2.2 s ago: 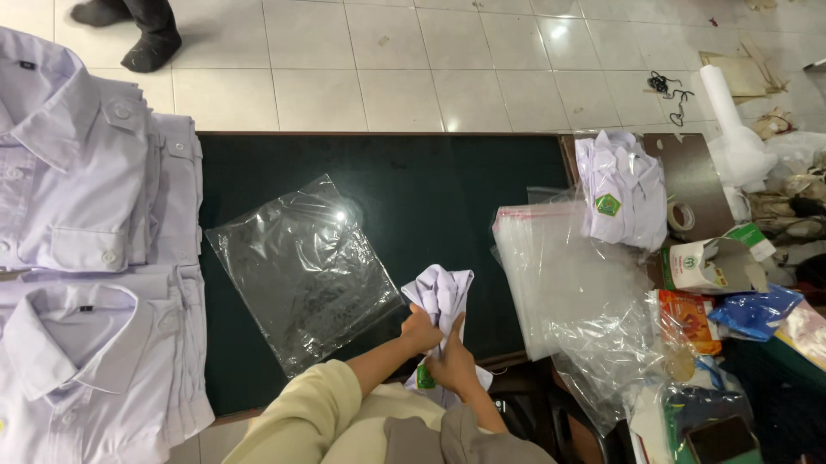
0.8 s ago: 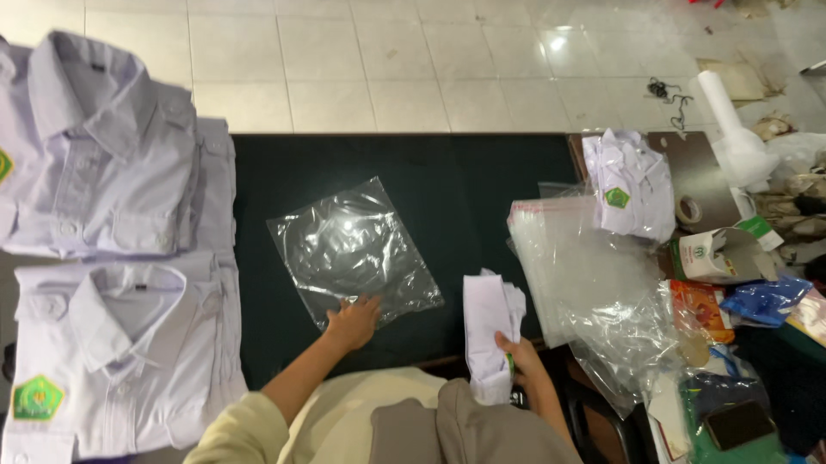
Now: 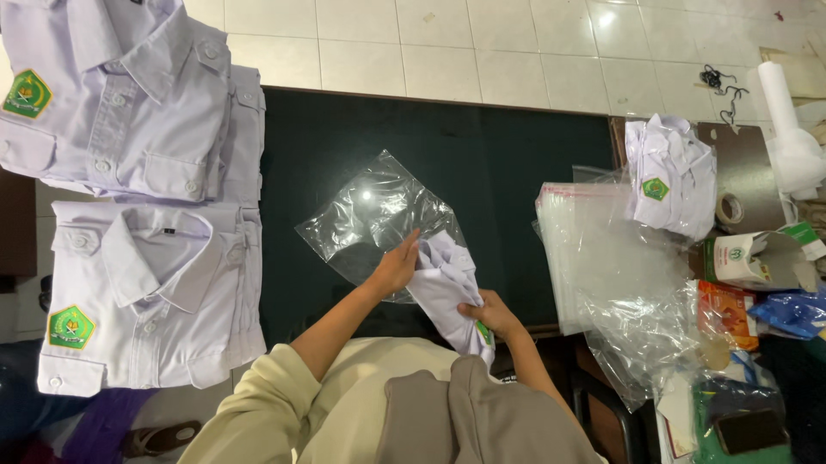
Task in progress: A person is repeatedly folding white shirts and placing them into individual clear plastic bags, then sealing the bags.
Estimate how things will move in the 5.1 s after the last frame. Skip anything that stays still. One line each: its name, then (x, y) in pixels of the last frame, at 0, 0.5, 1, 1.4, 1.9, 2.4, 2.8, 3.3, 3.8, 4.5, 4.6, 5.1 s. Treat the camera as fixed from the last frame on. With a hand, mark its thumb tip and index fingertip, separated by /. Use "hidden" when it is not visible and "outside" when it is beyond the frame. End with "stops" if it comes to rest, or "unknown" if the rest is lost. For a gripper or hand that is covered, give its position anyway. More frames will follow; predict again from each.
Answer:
folded white shirt with green badge: (450, 291) (453, 315) (451, 276) (459, 249) (516, 249) (498, 245) (446, 248) (455, 255) (457, 261) (466, 257) (464, 257) (455, 249)
clear plastic bag: (377, 222) (400, 222) (419, 221) (473, 214) (524, 239) (503, 233) (445, 237) (459, 242) (461, 247) (463, 246) (462, 246) (454, 237)
left hand: (416, 250)/(420, 238) (411, 244)/(411, 225) (462, 281)/(477, 248) (492, 352)/(520, 323) (512, 301)/(468, 251) (474, 283)/(450, 273) (425, 264)/(416, 280) (440, 297)/(427, 295) (441, 306)/(433, 292) (435, 301)/(428, 300) (436, 298)/(425, 301) (434, 306)/(414, 292)
right hand: (459, 319)/(458, 304) (475, 333)/(463, 317) (453, 300)/(460, 284) (458, 271)/(462, 261) (506, 246)/(473, 245) (506, 231)/(491, 244) (445, 238)/(468, 231) (485, 263)/(502, 240) (468, 283)/(475, 249) (465, 281)/(457, 257) (450, 297)/(441, 262) (431, 265)/(421, 241)

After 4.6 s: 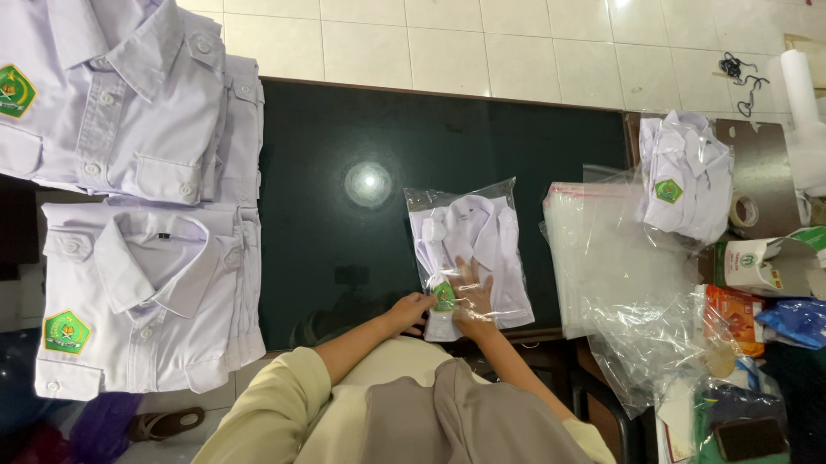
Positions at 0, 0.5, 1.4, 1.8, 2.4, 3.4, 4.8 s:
folded white shirt with green badge: (470, 263) (461, 254) (451, 249) (447, 246) (439, 230) (445, 212) (407, 210)
clear plastic bag: (469, 253) (461, 243) (451, 239) (447, 241) (439, 229) (445, 209) (407, 210)
left hand: (440, 304)/(429, 305) (438, 312)/(418, 297) (404, 301)/(405, 304) (404, 300)/(405, 301) (395, 303)/(396, 289) (463, 276)/(446, 278) (387, 281)/(357, 256)
right hand: (455, 304)/(447, 269) (436, 270)/(426, 245) (416, 287)/(410, 260) (427, 325)/(416, 290) (424, 298)/(427, 262) (428, 295)/(443, 298) (465, 253)/(472, 258)

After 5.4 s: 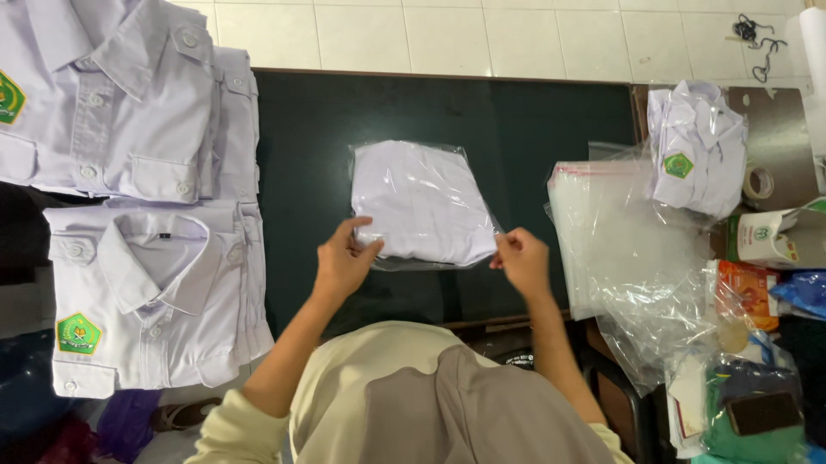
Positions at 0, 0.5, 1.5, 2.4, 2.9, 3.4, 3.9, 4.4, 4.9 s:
folded white shirt with green badge: (418, 206) (422, 257) (405, 210) (402, 199) (400, 195) (401, 195) stops
clear plastic bag: (418, 208) (422, 253) (405, 210) (402, 199) (400, 195) (401, 195) (402, 198) stops
left hand: (380, 255)/(370, 232) (363, 228)/(366, 213) (426, 284)/(449, 257) (407, 271)/(435, 254) (414, 273)/(438, 249) (408, 273)/(429, 258) (370, 291)/(368, 287) (359, 291)/(358, 286) (399, 283)/(394, 282)
right hand: (497, 246)/(496, 255) (527, 247)/(524, 254) (451, 278)/(468, 267) (453, 272)/(454, 269) (465, 271)/(466, 267) (478, 276)/(478, 272) (452, 269)/(446, 267) (464, 269)/(462, 269) (455, 276)/(461, 278)

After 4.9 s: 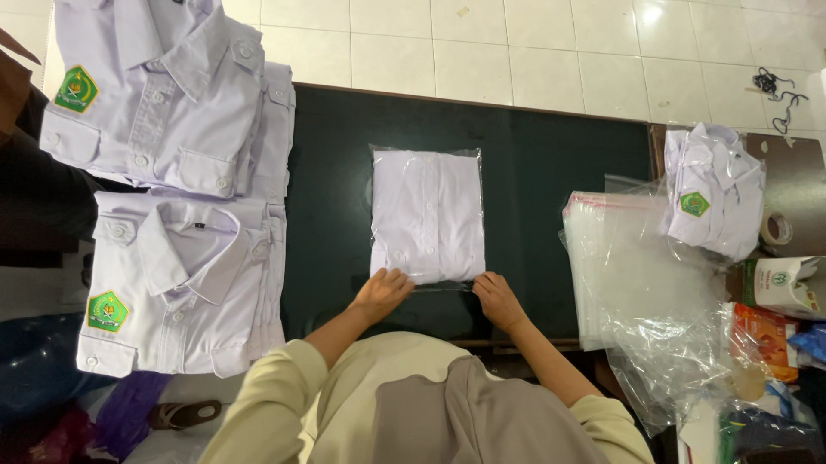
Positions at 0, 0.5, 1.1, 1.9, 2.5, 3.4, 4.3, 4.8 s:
folded white shirt with green badge: (427, 215) (434, 205) (441, 206) (444, 216) (443, 214) (443, 216) (447, 223) (449, 241)
clear plastic bag: (427, 217) (434, 205) (441, 206) (444, 214) (443, 213) (443, 215) (447, 222) (449, 241)
left hand: (415, 296)/(410, 294) (433, 271)/(442, 265) (426, 282)/(433, 274) (421, 283)/(420, 282) (421, 282)/(416, 278) (394, 283)/(381, 282) (414, 287)/(406, 291) (474, 313)/(461, 323)
right hand: (470, 293)/(476, 297) (468, 290)/(469, 291) (474, 290)/(475, 298) (485, 286)/(488, 285) (483, 280)/(494, 279) (486, 280)/(495, 277) (476, 307)/(490, 280) (486, 301)/(484, 286)

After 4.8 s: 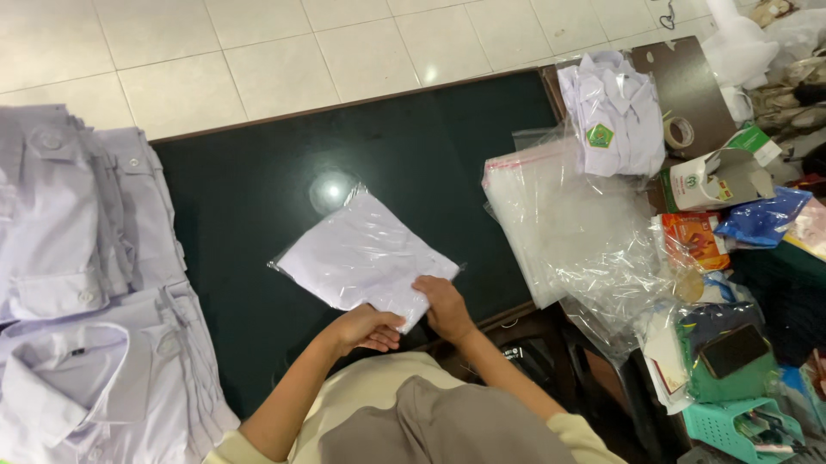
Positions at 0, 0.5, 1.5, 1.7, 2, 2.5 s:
folded white shirt with green badge: (366, 259) (583, 253) hidden hidden hidden hidden
clear plastic bag: (366, 259) (581, 253) hidden hidden hidden hidden
left hand: (410, 328)/(403, 339) (419, 316)/(404, 265) (385, 301)/(413, 265) (415, 324)/(411, 263) (408, 311)/(406, 269) (113, 393)/(45, 423)
right hand: (425, 303)/(418, 289) (632, 215)/(648, 223) (619, 133)/(632, 129) (624, 171)/(653, 161) (444, 282)/(461, 254) (432, 309)/(443, 278)

